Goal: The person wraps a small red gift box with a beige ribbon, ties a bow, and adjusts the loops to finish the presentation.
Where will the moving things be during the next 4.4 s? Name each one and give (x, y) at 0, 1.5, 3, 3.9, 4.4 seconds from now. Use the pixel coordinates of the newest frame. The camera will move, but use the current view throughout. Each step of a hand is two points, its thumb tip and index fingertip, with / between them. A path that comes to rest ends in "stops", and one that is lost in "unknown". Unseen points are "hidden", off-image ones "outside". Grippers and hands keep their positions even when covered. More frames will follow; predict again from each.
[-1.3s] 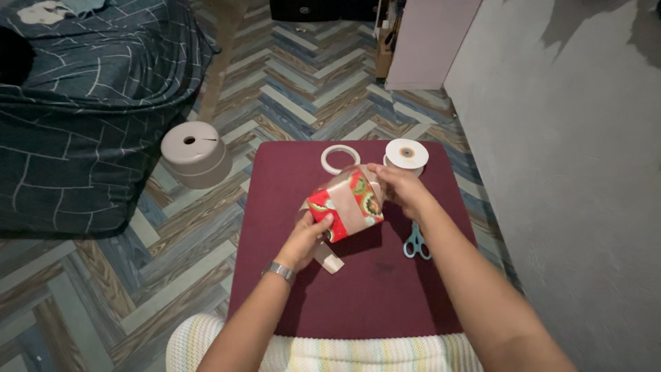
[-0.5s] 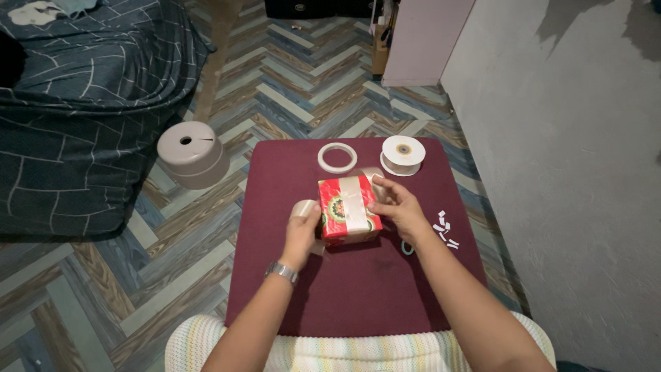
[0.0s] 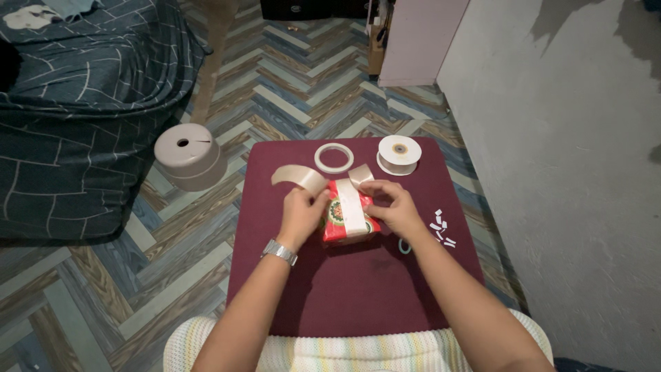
small red patterned gift box: (349, 213) (352, 204) (344, 207) (371, 199) (375, 194)
beige satin ribbon length: (346, 202) (309, 198) (309, 188) (323, 216) (339, 232)
left hand: (328, 193)/(320, 198) (282, 185)/(289, 180) (295, 172)/(307, 170) (289, 184)/(297, 179) (278, 232)/(313, 204)
right hand: (365, 211)/(363, 187) (375, 203)/(372, 180) (327, 217)/(359, 182) (398, 191)/(380, 188) (407, 190)/(385, 181)

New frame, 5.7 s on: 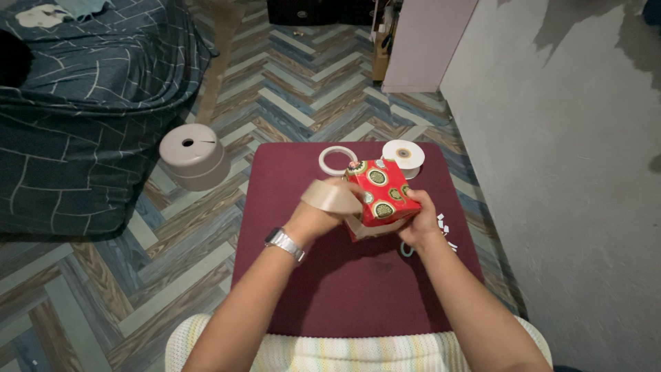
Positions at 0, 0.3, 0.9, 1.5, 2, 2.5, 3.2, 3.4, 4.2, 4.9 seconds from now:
small red patterned gift box: (379, 198) (377, 195) (370, 194) (359, 198) (357, 206) (354, 209) (362, 211) (360, 211) (365, 219) (365, 219)
beige satin ribbon length: (334, 199) (307, 188) (298, 208) (307, 215) (334, 213) (353, 215) (361, 215) (363, 212) (367, 203) (374, 197)
left hand: (359, 210)/(363, 196) (329, 187)/(331, 186) (317, 178)/(319, 183) (326, 189)/(322, 197) (326, 199)/(329, 195) (348, 200)/(355, 193) (345, 205)/(357, 195) (342, 207)/(352, 197) (360, 217)/(361, 208) (362, 202)/(362, 190)
right hand: (411, 191)/(389, 185) (412, 191)/(387, 182) (398, 193)/(381, 180) (373, 201)/(386, 179) (347, 222)/(376, 185) (350, 220)/(366, 186) (404, 187)/(398, 173) (412, 177)/(407, 167) (370, 187)/(366, 173) (380, 182)/(380, 163)

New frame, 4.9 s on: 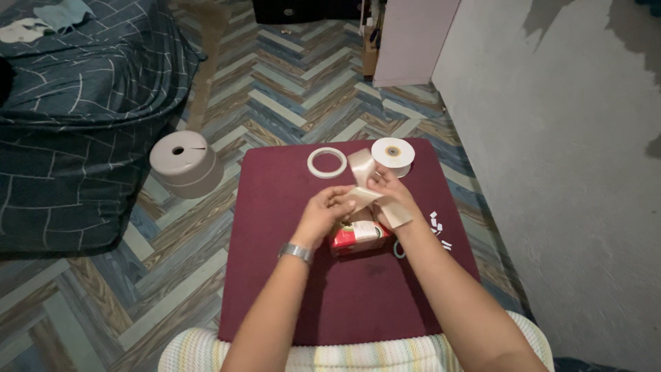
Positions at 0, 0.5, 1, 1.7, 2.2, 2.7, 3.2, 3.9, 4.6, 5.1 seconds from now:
beige satin ribbon length: (365, 198) (361, 198) (356, 193) (353, 192) (350, 194) (347, 196) (352, 202) (352, 204) stops
left hand: (353, 205)/(352, 192) (352, 198)/(351, 195) (353, 198)/(348, 193) (352, 195)/(344, 196) (353, 195)/(349, 196) (348, 192)/(347, 192) (350, 192)/(351, 202) (341, 188)/(336, 201) (331, 194)/(325, 202) (328, 198)/(323, 211)
right hand: (369, 183)/(369, 164) (366, 178)/(356, 173) (363, 212)/(374, 181) (359, 209)/(375, 189) (359, 207)/(368, 189) (359, 203)/(360, 195) (362, 204)/(363, 193) (366, 201)/(364, 206) (386, 192)/(376, 196) (393, 187)/(379, 193)

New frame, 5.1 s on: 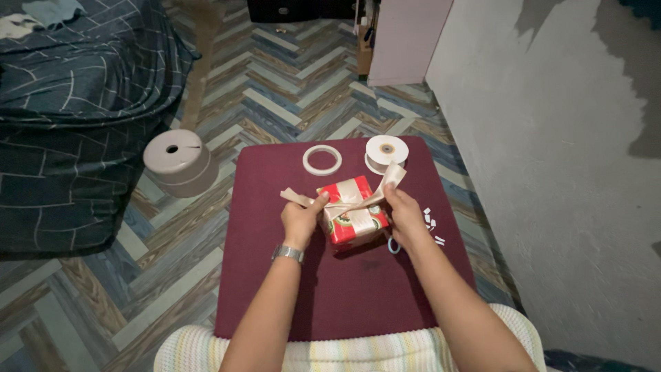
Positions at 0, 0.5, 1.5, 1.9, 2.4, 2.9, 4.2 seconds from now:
beige satin ribbon length: (352, 206) (353, 207) (357, 201) (361, 193) (352, 192) (350, 196) (348, 199)
left hand: (325, 196)/(320, 208) (330, 205)/(322, 204) (346, 197)/(337, 192) (362, 203)/(351, 201) (358, 201)/(353, 193) (361, 203)/(351, 205) (353, 202)/(346, 200)
right hand: (390, 185)/(376, 191) (380, 185)/(375, 196) (374, 185)/(379, 190) (375, 180)/(371, 186) (366, 202)/(357, 185) (357, 207)/(368, 193) (359, 194)/(355, 197)

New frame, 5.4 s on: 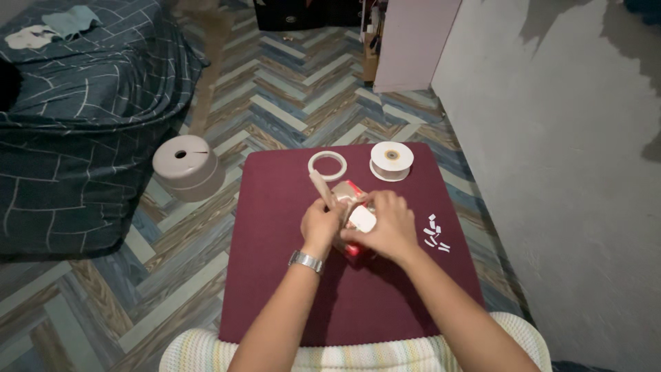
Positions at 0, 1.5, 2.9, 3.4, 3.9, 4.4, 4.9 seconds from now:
beige satin ribbon length: (348, 208) (340, 203) (359, 208) stops
left hand: (343, 202)/(336, 202) (344, 203)/(344, 202) (340, 205)/(341, 204) (338, 212)/(333, 212) (333, 208)/(335, 207) (356, 219)/(351, 207) (354, 216)/(365, 205)
right hand: (345, 237)/(369, 203) (353, 218)/(350, 205) (378, 213)/(381, 207) (384, 217)/(381, 214) (376, 213)/(374, 214) (372, 213)/(377, 208) (369, 211)/(372, 211)

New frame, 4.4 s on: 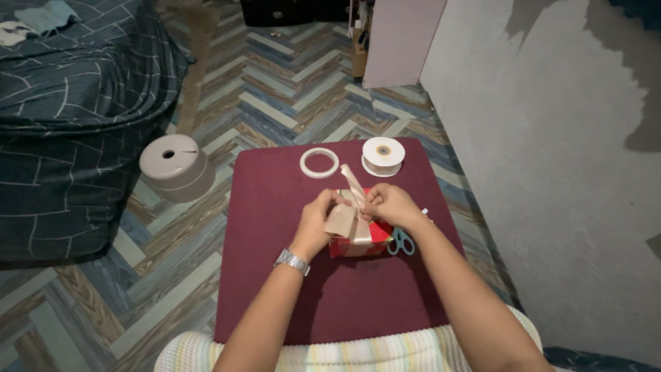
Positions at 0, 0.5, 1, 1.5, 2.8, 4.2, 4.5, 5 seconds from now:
left hand: (348, 215)/(343, 204) (347, 212)/(357, 201) (348, 207)/(352, 200) (351, 199)/(350, 189) (358, 212)/(352, 212) (347, 203)/(338, 188) (338, 189)/(341, 189) (328, 186)/(336, 199)

